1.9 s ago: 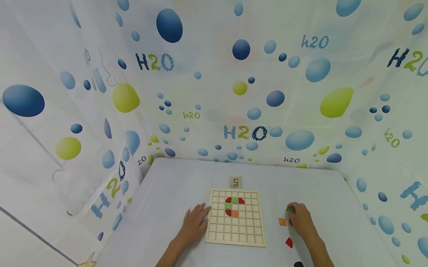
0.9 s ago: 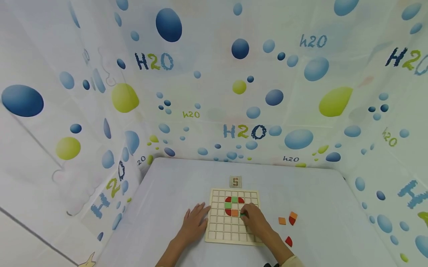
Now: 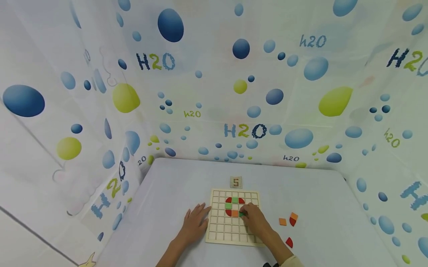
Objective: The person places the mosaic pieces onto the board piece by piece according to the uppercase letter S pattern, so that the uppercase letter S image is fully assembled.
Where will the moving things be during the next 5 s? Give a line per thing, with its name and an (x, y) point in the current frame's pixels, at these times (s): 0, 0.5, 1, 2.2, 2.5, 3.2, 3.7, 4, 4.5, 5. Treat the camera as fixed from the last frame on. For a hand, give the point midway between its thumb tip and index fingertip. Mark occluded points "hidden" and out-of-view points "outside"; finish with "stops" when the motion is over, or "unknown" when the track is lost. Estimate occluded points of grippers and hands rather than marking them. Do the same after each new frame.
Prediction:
orange square piece: (294, 217) (294, 217) hidden (294, 214) (293, 212) (289, 212) (287, 211) (274, 210) (247, 221) (244, 221)
right hand: (235, 216) (244, 213) (283, 214) (287, 214) (287, 212) (282, 212) (280, 210) (267, 211) (240, 221) (237, 225)

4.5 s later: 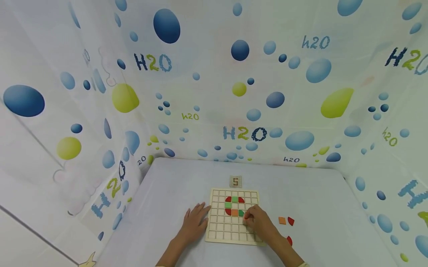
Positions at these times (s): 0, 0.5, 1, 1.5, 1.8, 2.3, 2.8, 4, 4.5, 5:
right hand: (239, 220) (237, 224) (237, 224) (236, 224) (236, 223) (236, 222) (256, 219) (283, 217) (289, 218) (285, 219)

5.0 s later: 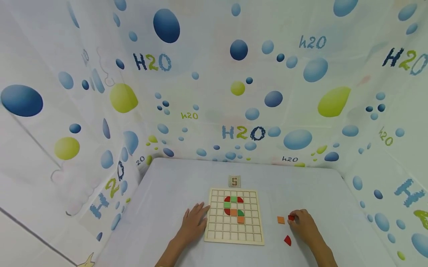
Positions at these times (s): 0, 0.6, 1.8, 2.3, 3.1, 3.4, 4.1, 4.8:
red quarter-circle piece: (292, 217) (289, 215) (241, 223) (241, 226) stops
right hand: (284, 219) (281, 216) (234, 229) (233, 229) (235, 230) (233, 230) (236, 231) (237, 229)

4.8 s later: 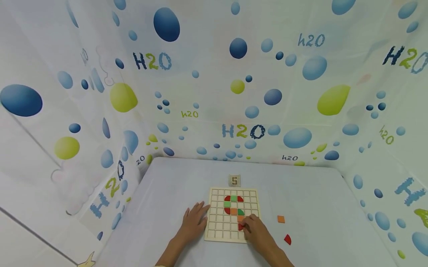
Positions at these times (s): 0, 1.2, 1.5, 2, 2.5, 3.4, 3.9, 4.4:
orange square piece: (281, 219) (278, 219) (277, 220) (269, 217) (246, 217) (234, 223) (234, 228) (233, 227)
right hand: (237, 228) (271, 219) (271, 219) (262, 216) (239, 218) (225, 226) stops

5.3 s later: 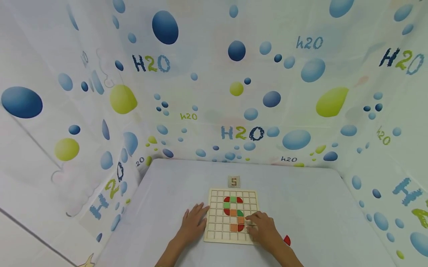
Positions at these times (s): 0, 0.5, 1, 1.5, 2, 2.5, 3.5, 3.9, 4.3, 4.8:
red quarter-circle piece: (288, 240) (287, 238) (287, 236) (283, 234) (281, 232) (278, 230) (240, 219) (227, 225) stops
right hand: (241, 224) (276, 232) (277, 235) (275, 234) (273, 232) (271, 232) (233, 220) (220, 228) stops

